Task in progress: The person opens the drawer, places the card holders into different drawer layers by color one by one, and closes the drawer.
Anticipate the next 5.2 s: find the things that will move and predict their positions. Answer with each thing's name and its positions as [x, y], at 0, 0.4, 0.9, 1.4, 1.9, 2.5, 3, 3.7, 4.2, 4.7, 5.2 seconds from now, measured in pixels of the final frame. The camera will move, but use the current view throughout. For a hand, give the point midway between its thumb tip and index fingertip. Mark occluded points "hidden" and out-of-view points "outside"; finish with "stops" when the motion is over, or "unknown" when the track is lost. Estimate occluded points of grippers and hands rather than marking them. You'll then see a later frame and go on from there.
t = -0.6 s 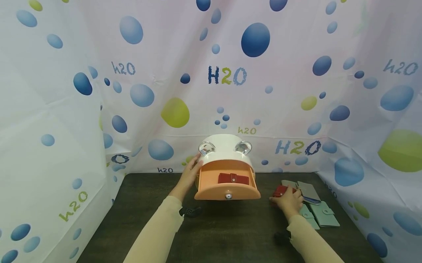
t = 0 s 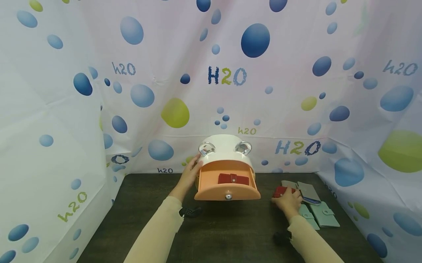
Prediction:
red card holder: [283, 194] [282, 194] [283, 193] [284, 189] [285, 184] [284, 177] [282, 169] [277, 162] [269, 158] [261, 155] [250, 153]
right hand: [282, 194] [283, 194] [285, 193] [287, 186] [287, 181] [286, 172] [283, 164] [275, 156] [266, 152] [258, 149] [247, 148]

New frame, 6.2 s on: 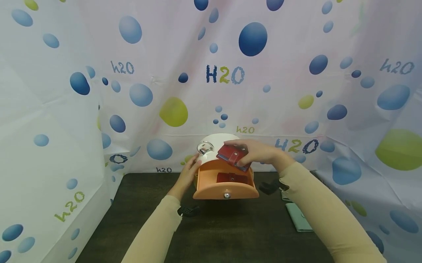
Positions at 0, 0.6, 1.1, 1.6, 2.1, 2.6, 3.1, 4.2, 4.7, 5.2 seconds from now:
red card holder: [234, 157] [237, 163] [236, 168] [225, 180] stops
right hand: [230, 155] [227, 161] [226, 163] [225, 163] [226, 164] [228, 165] [230, 168] [235, 172] [233, 181] [233, 186]

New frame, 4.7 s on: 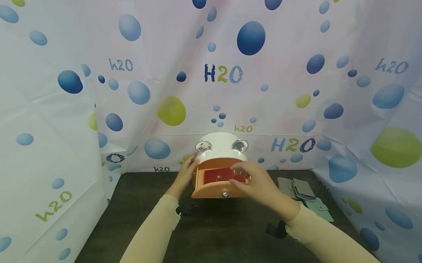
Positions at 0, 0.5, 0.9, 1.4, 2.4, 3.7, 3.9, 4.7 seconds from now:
orange drawer: [224, 184] [224, 184] [224, 184] [224, 185] [224, 182] [223, 173] [223, 172] [223, 169]
right hand: [230, 178] [230, 183] [230, 191] [226, 194] [223, 195] [223, 183] [223, 181] [222, 175]

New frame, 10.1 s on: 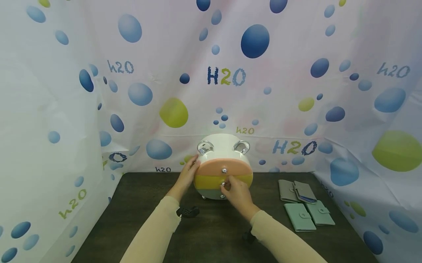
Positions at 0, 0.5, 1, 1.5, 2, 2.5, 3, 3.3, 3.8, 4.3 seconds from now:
yellow drawer: [224, 183] [224, 183] [224, 185] [224, 188] [225, 190] [225, 192] [225, 194] stops
right hand: [222, 186] [222, 187] [222, 191] [223, 196] [224, 201] [224, 204] [224, 207] [225, 209] [225, 212] [225, 213]

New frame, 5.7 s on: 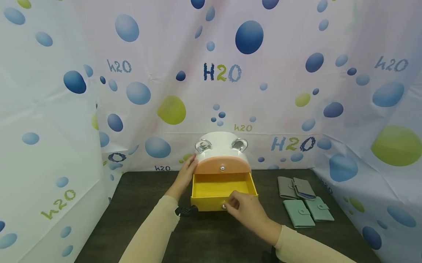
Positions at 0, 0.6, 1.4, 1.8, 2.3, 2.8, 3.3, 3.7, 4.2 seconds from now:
right hand: [226, 206] [233, 201] [251, 191] [260, 185] [276, 175] [293, 167] [300, 164] [305, 165] [306, 171]

